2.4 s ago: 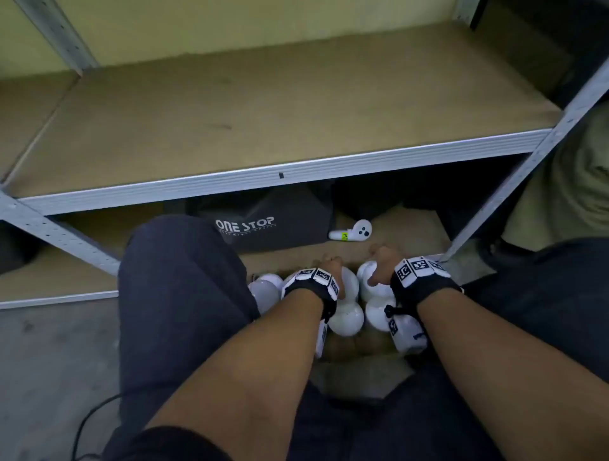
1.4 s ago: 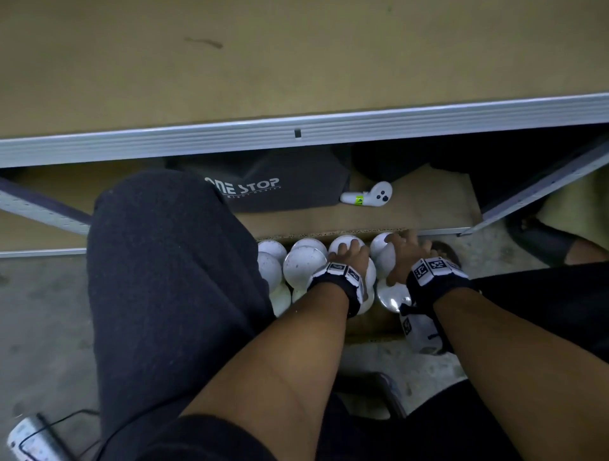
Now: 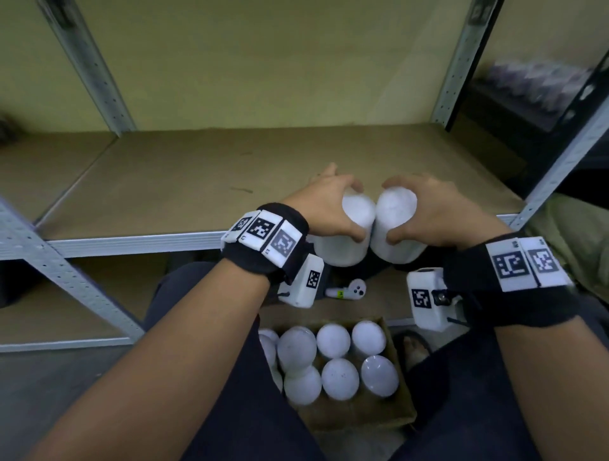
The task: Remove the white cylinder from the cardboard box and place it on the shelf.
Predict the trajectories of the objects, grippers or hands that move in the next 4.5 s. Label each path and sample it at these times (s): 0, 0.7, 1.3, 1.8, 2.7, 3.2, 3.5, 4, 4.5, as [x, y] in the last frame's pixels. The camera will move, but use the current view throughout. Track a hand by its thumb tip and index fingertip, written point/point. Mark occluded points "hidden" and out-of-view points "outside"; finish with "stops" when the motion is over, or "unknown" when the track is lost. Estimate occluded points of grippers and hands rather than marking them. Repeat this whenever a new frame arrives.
white cylinder: [346, 230] [344, 201] [344, 200] [346, 189] [355, 144] [357, 129] [358, 123] [351, 121] [351, 121]
white cylinder: [396, 224] [387, 198] [387, 196] [385, 187] [382, 139] [379, 124] [378, 120] stops
left hand: [364, 236]/[361, 190] [357, 205]/[352, 171] [352, 194]/[352, 176] [344, 180]/[353, 167] [352, 129]/[359, 122] [353, 115]/[358, 108] [350, 110]/[358, 104] [357, 119]/[354, 98] [324, 166]/[323, 144]
right hand: [386, 239]/[383, 184] [370, 198]/[382, 171] [393, 197]/[385, 185] [394, 178]/[386, 169] [390, 128]/[385, 124] [386, 112]/[382, 110] [389, 105]/[382, 104] [383, 115]/[388, 95] [361, 155]/[362, 135]

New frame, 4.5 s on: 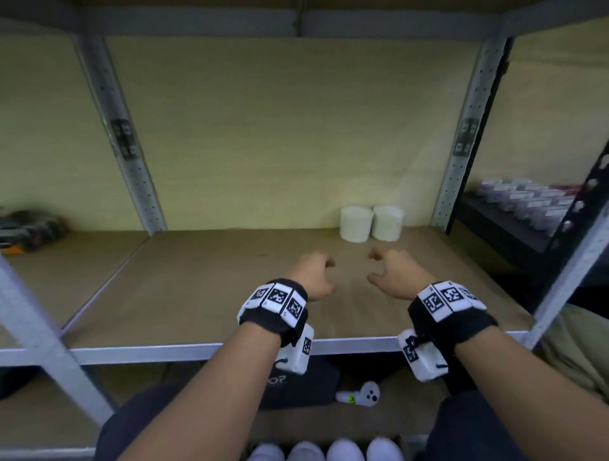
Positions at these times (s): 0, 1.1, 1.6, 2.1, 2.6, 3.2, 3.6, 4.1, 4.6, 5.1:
white cylinder: hidden outside outside outside [276, 427] [289, 369] [291, 304] [291, 303] [291, 304] [293, 295]
white cylinder: hidden outside outside outside [303, 433] [332, 380] [339, 304] [332, 302] [332, 303] [328, 294]
left hand: [335, 284]/[334, 261] outside/[265, 460] outside/[269, 452] outside/[271, 450] [274, 460]/[278, 398] [291, 391]/[301, 328] [306, 310]/[300, 273] [305, 305]/[296, 281] [293, 299]/[294, 292] [291, 287]/[296, 282]
right hand: [369, 274]/[369, 253] outside/[301, 440] outside/[288, 456] outside/[292, 448] outside/[299, 411] [344, 407]/[313, 340] [336, 321]/[325, 278] [325, 308]/[324, 282] [337, 301]/[331, 291] [332, 291]/[329, 280]

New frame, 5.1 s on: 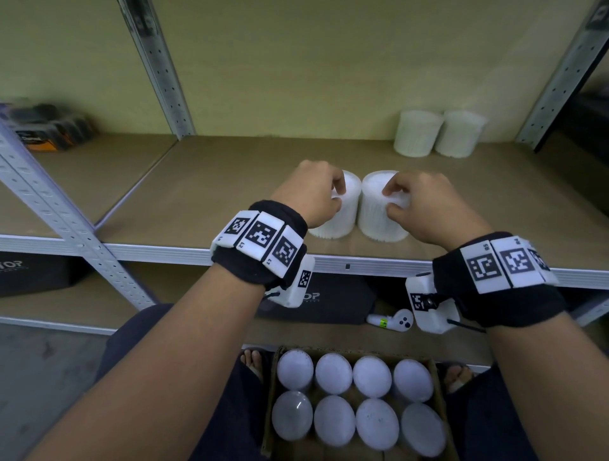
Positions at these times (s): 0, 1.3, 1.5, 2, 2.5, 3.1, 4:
white cylinder: [338, 205] [347, 137] [349, 132] [341, 131] stops
white cylinder: [383, 206] [375, 135] [376, 132] stops
white cylinder: [377, 424] [377, 424] [377, 424] [377, 424] [377, 424] [377, 424] [389, 423]
white cylinder: [422, 430] [422, 430] [422, 430] [422, 430] [422, 430] [422, 430] [412, 421]
left hand: [338, 193]/[343, 188] [348, 121]/[349, 119] [346, 118]/[351, 117] [357, 142]/[355, 126] [357, 247]/[362, 241] [380, 372]/[379, 359] [391, 452]/[385, 406]
right hand: [389, 202]/[385, 190] [380, 126]/[378, 122] [382, 123]/[379, 119] [386, 154]/[384, 138] [409, 250]/[405, 232] [421, 369]/[418, 355] [412, 417]/[411, 407]

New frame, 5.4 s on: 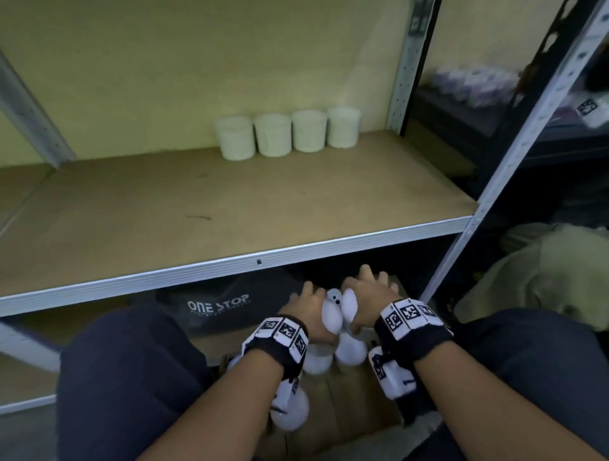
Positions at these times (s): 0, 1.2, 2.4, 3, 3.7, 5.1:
white cylinder: [331, 317] [234, 229] [205, 209] [167, 168] [161, 143] [160, 148]
white cylinder: [350, 308] [283, 222] [247, 200] [201, 161] [187, 138] [199, 144]
left hand: [337, 341]/[326, 304] [249, 233]/[235, 194] [200, 208]/[207, 193] [158, 166]/[165, 157] [154, 139]/[159, 134] [218, 284]/[214, 268]
right hand: [354, 331]/[345, 291] [268, 230]/[268, 201] [256, 200]/[248, 189] [210, 159]/[203, 154] [200, 131]/[194, 132] [254, 272]/[252, 256]

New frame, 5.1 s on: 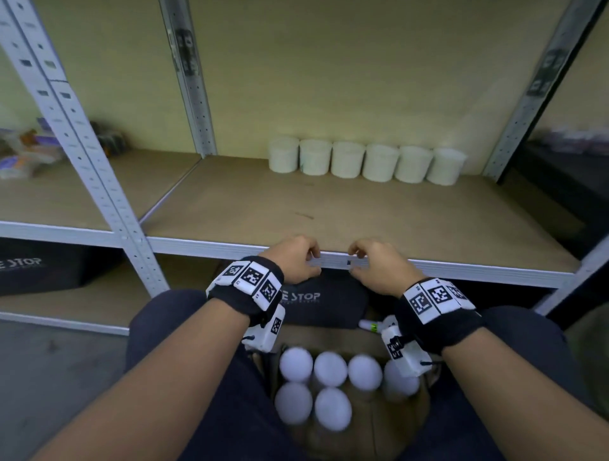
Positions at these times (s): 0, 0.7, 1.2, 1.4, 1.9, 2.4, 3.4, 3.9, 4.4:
white cylinder: [293, 403] [293, 403] [304, 400] [308, 399] [306, 405] [312, 382] [357, 253] [356, 229] [359, 226]
white cylinder: [333, 409] [333, 409] [333, 409] [329, 406] [322, 411] [329, 390] [397, 256] [396, 232] [397, 230]
left hand: [320, 269]/[317, 256] [316, 366]/[315, 358] [307, 409]/[311, 374] [304, 415]/[309, 378] [303, 427]/[305, 411] [310, 404]/[315, 363] [366, 259]/[370, 214] [373, 231]/[363, 205] [363, 224]/[358, 209]
right hand: [351, 267]/[350, 255] [342, 368]/[345, 362] [331, 405]/[331, 379] [325, 416]/[324, 382] [314, 415]/[321, 383] [333, 403]/[323, 372] [392, 270]/[384, 221] [386, 230]/[392, 210] [399, 227]/[398, 212]

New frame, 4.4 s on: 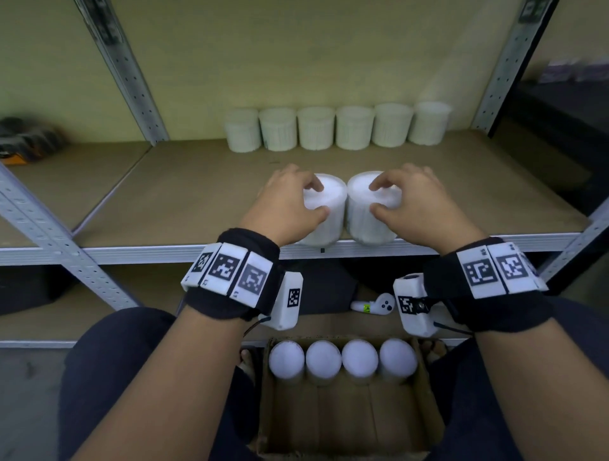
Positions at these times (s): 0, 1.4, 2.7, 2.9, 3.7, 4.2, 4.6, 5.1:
white cylinder: [324, 209] [409, 146] [403, 147] stops
white cylinder: [371, 207] [443, 148] stops
white cylinder: [360, 359] [360, 359] [360, 359] [360, 359] [368, 360] [364, 365] [368, 361] [379, 328]
white cylinder: [398, 359] [398, 359] [398, 359] [398, 359] [391, 355] [389, 363] [392, 365] [402, 335]
left hand: [328, 206]/[322, 188] [400, 139]/[409, 136] [417, 203]/[411, 190] [416, 252]/[410, 243] [366, 367]/[366, 343] [368, 380]/[371, 353] [366, 372]/[372, 342] [379, 348]/[378, 305]
right hand: [372, 204]/[371, 186] [451, 140]/[448, 139] [445, 211]/[442, 198] [440, 249]/[434, 246] [401, 351]/[403, 332] [392, 369]/[386, 340] [396, 372]/[392, 341] [406, 350]/[401, 310]

